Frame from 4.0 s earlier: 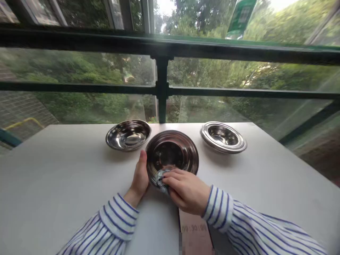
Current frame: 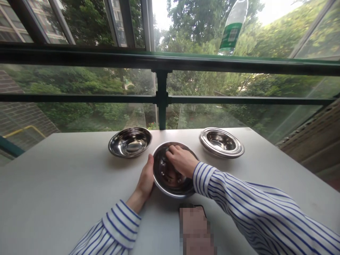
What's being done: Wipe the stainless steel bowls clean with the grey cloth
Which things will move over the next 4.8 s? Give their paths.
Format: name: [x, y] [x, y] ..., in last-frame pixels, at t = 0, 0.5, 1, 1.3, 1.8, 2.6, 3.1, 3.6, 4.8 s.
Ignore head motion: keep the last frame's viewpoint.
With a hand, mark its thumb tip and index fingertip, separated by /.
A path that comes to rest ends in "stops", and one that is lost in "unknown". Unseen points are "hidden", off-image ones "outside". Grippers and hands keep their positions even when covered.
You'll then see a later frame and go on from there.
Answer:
stainless steel bowl: [177, 170] [176, 169] [175, 169] [174, 167] [173, 168] [174, 170] [174, 167] [171, 164] [173, 163]
grey cloth: [170, 154] [166, 181] [166, 189] [164, 188] [179, 183] [201, 184] [170, 189] [177, 183] [183, 180]
right hand: [171, 159]/[167, 159] [164, 176]/[159, 175] [169, 194]/[158, 187] [168, 198]/[159, 193] [184, 199]/[175, 191] [206, 186]/[195, 177] [174, 207]/[166, 196] [180, 197]/[173, 192] [187, 190]/[180, 187]

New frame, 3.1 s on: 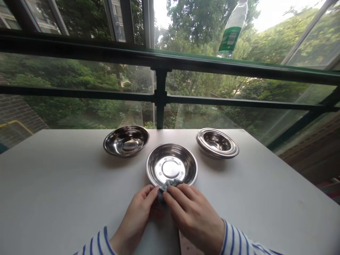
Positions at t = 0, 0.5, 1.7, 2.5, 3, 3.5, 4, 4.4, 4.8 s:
stainless steel bowl: [172, 166] [168, 164] [170, 163] [171, 165] [171, 168] [171, 170] [172, 171] [173, 171] [175, 175]
grey cloth: [167, 188] [174, 183] [180, 180] [192, 172] [192, 173] [192, 175] [195, 165] [195, 162] [196, 161]
left hand: [164, 188]/[164, 194] [159, 180]/[161, 182] [160, 174]/[156, 169] [157, 174]/[154, 168] [154, 174]/[150, 167] [154, 173]/[148, 165] [154, 172]/[149, 163] [155, 173]/[151, 163] [156, 173]/[153, 163]
right hand: [171, 206]/[163, 196] [177, 196]/[170, 192] [184, 189]/[176, 186] [195, 180]/[187, 175] [197, 180]/[189, 175] [199, 180]/[190, 176] [199, 168]/[193, 165] [198, 164]/[193, 162] [199, 164]/[194, 162]

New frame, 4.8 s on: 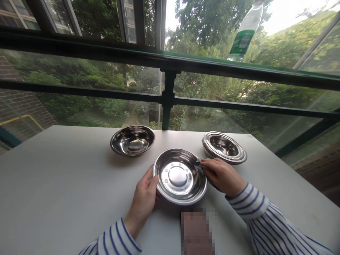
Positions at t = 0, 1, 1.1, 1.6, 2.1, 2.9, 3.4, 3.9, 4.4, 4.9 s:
stainless steel bowl: [180, 177] [182, 179] [182, 179] [183, 180] [183, 179] [183, 179] [179, 173] [180, 168] stops
grey cloth: [200, 164] [190, 152] [191, 153] [170, 151] [158, 162] [162, 158] [211, 174] [211, 173] [211, 172] [218, 163]
left hand: [161, 174]/[157, 164] [161, 173]/[161, 165] [161, 173]/[161, 164] [162, 173]/[164, 163] [162, 172]/[164, 164] [163, 172]/[163, 163] [159, 170]/[157, 163] [170, 176]/[161, 165] [203, 165]/[197, 157] [198, 143]/[193, 140]
right hand: [204, 168]/[198, 165] [190, 154]/[185, 154] [193, 154]/[188, 155] [172, 155]/[169, 157] [160, 170]/[157, 170] [166, 161]/[163, 162] [205, 165]/[199, 164] unknown

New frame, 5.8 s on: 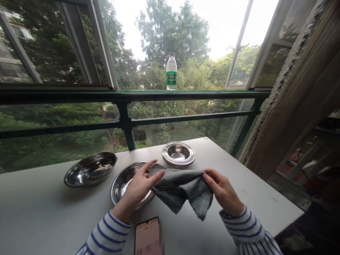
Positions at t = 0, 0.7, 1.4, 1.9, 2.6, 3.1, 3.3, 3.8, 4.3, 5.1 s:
stainless steel bowl: [134, 186] [134, 186] [134, 186] [134, 186] [134, 186] [136, 185] [137, 185] [133, 179] [130, 173] [123, 164]
grey cloth: [182, 188] [188, 192] [181, 188] [171, 188] [180, 199] [179, 185] [178, 187] [178, 187] [175, 184] [131, 162]
left hand: [163, 172]/[157, 162] [162, 191]/[164, 198] [173, 177]/[176, 183] [166, 172]/[168, 173] [172, 182]/[172, 179] [144, 205]/[145, 195] [146, 210]/[148, 201] [140, 196]/[143, 191] [125, 171]/[127, 171] [122, 160]/[127, 160]
right hand: [203, 175]/[198, 176] [209, 176]/[207, 178] [202, 175]/[196, 172] [174, 215]/[168, 193] [178, 195]/[174, 179] [177, 178]/[175, 169] [176, 177]/[175, 170] [179, 174]/[175, 171] [175, 171]/[171, 167] [137, 174]/[127, 161]

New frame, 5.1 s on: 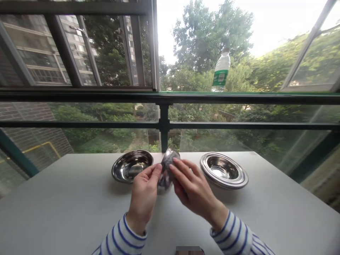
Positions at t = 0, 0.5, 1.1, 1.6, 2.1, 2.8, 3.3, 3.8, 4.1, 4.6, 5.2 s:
stainless steel bowl: [167, 170] [176, 170] [177, 173] [177, 174] [179, 174] [180, 174] [182, 175] [182, 176] [180, 175] [182, 176] [178, 181]
grey cloth: [172, 167] [177, 171] [187, 165] [178, 170] [178, 175] [182, 170] [197, 182] [184, 167] [182, 168] [192, 173] [175, 182]
left hand: [164, 164]/[167, 164] [173, 163]/[174, 162] [174, 163]/[176, 163] [175, 163]/[177, 164] [177, 168]/[180, 164] [177, 168]/[180, 166] [178, 169]/[181, 168] [179, 169]/[182, 168] [178, 169]/[180, 166] [179, 170]/[182, 169] [175, 166]/[177, 166]
right hand: [177, 182]/[169, 166] [181, 185]/[174, 170] [187, 179]/[181, 163] [182, 189]/[174, 172] [185, 189]/[176, 171] [191, 182]/[181, 171] [195, 173]/[186, 163] [193, 177]/[183, 168] [190, 182]/[179, 169] [194, 174]/[184, 162] [183, 196]/[173, 182]

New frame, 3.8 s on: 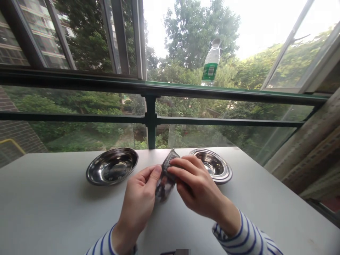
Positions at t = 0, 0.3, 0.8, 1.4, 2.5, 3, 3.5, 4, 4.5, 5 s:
stainless steel bowl: [167, 176] [165, 175] [168, 176] [162, 182] [157, 178] [156, 174] [164, 173] [169, 179] [163, 177] [168, 178]
grey cloth: [170, 166] [168, 166] [179, 172] [159, 182] [157, 180] [156, 178] [169, 172] [184, 184] [163, 178] [175, 170]
left hand: [164, 168]/[168, 166] [163, 168]/[167, 164] [165, 169]/[168, 167] [160, 165]/[162, 165] [156, 162]/[160, 164] [156, 161]/[160, 162] [164, 167]/[169, 165] [167, 169]/[172, 168] [161, 164]/[167, 167] [167, 170]/[171, 180]
right hand: [179, 176]/[169, 166] [177, 182]/[165, 168] [180, 173]/[170, 160] [168, 197]/[157, 182] [166, 203]/[154, 189] [166, 200]/[154, 190] [175, 184]/[165, 174] [183, 174]/[173, 163] [174, 190]/[163, 177] [180, 180]/[170, 168]

